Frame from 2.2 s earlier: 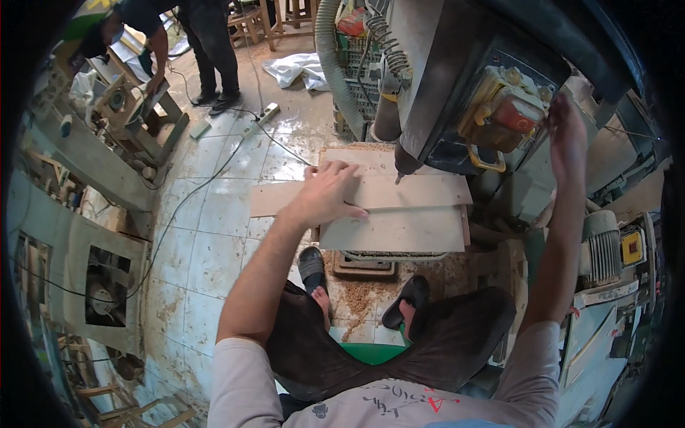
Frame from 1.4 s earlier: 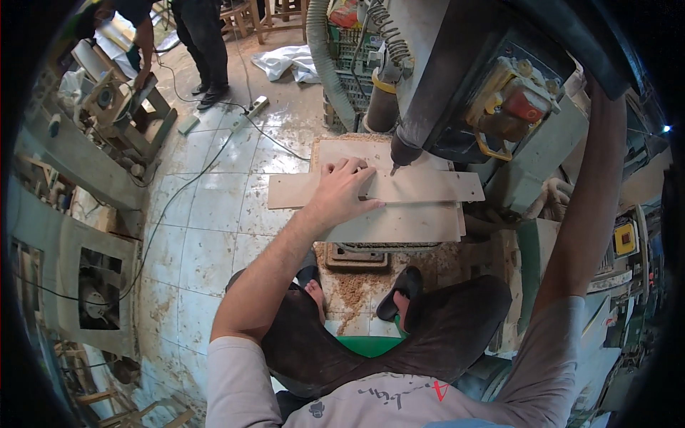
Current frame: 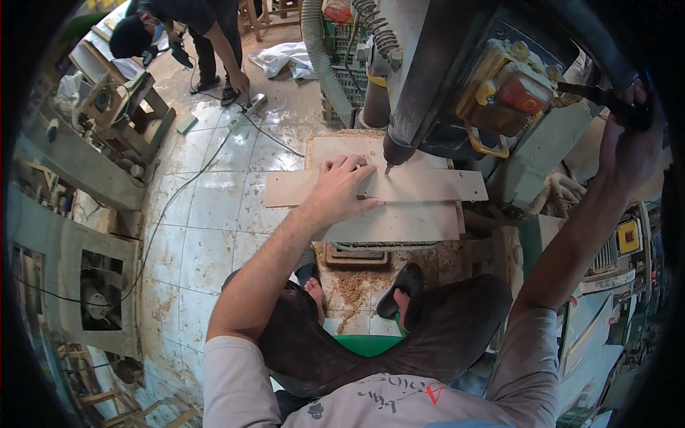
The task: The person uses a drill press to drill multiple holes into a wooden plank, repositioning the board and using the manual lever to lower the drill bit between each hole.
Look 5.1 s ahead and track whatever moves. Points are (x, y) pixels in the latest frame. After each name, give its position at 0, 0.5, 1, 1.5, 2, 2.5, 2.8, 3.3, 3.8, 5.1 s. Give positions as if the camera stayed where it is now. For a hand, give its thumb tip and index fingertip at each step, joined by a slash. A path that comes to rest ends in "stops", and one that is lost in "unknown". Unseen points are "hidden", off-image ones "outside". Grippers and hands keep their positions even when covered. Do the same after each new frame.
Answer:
long wooden plank with holes: (377, 186) (376, 186) (378, 186) (378, 187) (376, 187) (377, 186) (376, 186) (376, 187) (374, 186) (389, 167)
drill press feed lever with black grip: (615, 103) (613, 100) (613, 103) (598, 164) (602, 150) (588, 171) (607, 117) (605, 109) hidden (612, 82)
left hand: (377, 206)/(371, 169) (377, 206)/(371, 169) (377, 207)/(371, 170) (377, 207)/(372, 170) (377, 206)/(371, 170) (377, 206)/(372, 170) (377, 206)/(371, 169) (378, 207)/(371, 169) (351, 209)/(345, 169) (382, 188)/(370, 152)

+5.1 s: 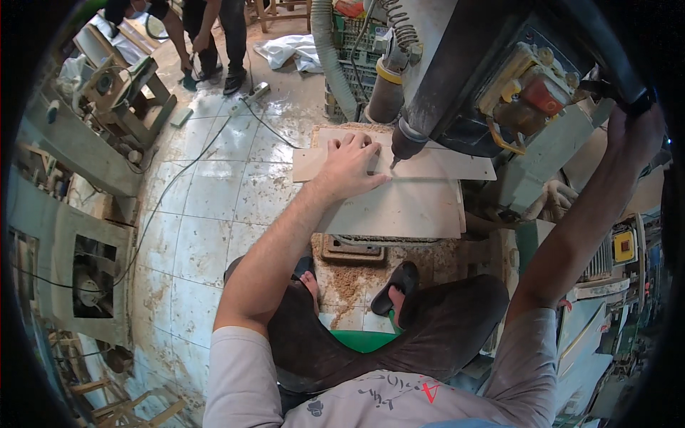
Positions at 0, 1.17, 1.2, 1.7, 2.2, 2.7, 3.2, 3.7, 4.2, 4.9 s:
long wooden plank with holes: (393, 163) (387, 195) (387, 195) (387, 195) (386, 194) (386, 194) (389, 196) (383, 187) (377, 180) (377, 180)
drill press feed lever with black grip: (618, 94) hidden hidden hidden hidden hidden hidden hidden hidden (619, 117)
small thin wooden stick: hidden (459, 179) (458, 179) (440, 179) (410, 177) (416, 181) (459, 180) (454, 168) stops
left hand: (385, 183)/(375, 146) (359, 213)/(364, 173) (359, 213)/(364, 173) (361, 212)/(367, 171) (361, 213)/(366, 172) (361, 212)/(366, 172) (369, 213)/(368, 172) (373, 209)/(374, 167) (374, 200)/(370, 160) (376, 199)/(372, 160)

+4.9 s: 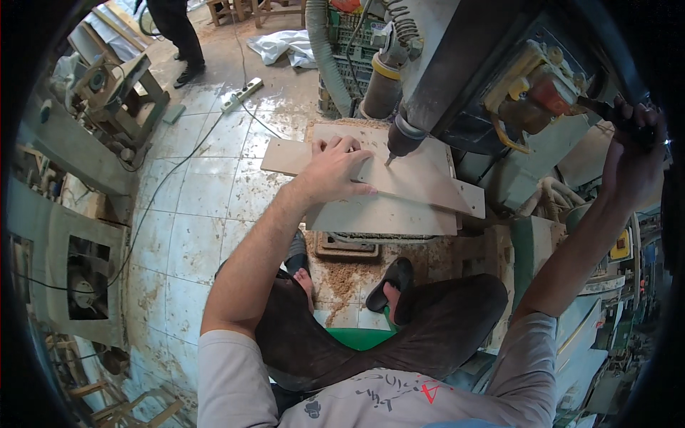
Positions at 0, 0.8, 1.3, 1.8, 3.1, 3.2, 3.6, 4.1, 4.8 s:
long wooden plank with holes: (374, 177) (375, 177) (371, 178) (378, 176) (391, 163) stops
drill press feed lever with black grip: (619, 118) (609, 153) (580, 172) hidden (610, 87) (609, 91) (615, 108) (614, 109) (599, 160)
left hand: (372, 196)/(368, 156) (372, 197)/(369, 158) (369, 196)/(365, 157) (370, 197)/(368, 156) (372, 178)/(365, 141) stops

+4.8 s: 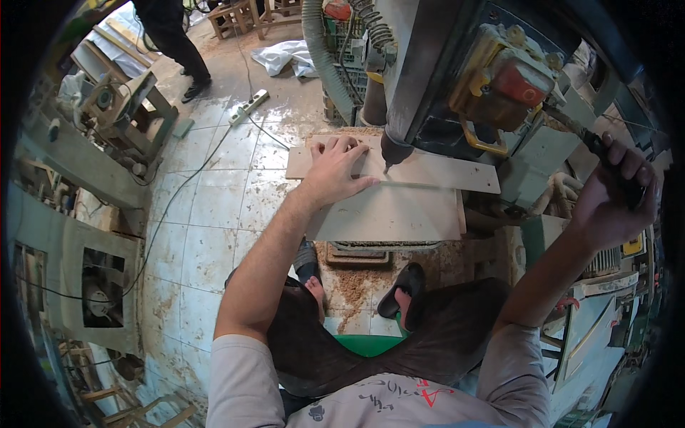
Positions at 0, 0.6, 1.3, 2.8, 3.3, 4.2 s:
long wooden plank with holes: (393, 169) (394, 169) (399, 166) (394, 167) (397, 166) (397, 202)
drill press feed lever with black grip: (601, 152) (591, 156) (596, 121) (592, 125) (596, 132) hidden
left hand: (375, 183)/(364, 149) (375, 183)/(366, 150) (377, 184)/(366, 149) (376, 183)/(363, 149) (379, 182)/(367, 146) (364, 214)/(361, 174)
right hand: (653, 185)/(640, 178) (647, 189)/(632, 193) (645, 129)/(633, 142) (645, 139)/(631, 150) (645, 150)/(628, 135) (458, 196)/(457, 167)

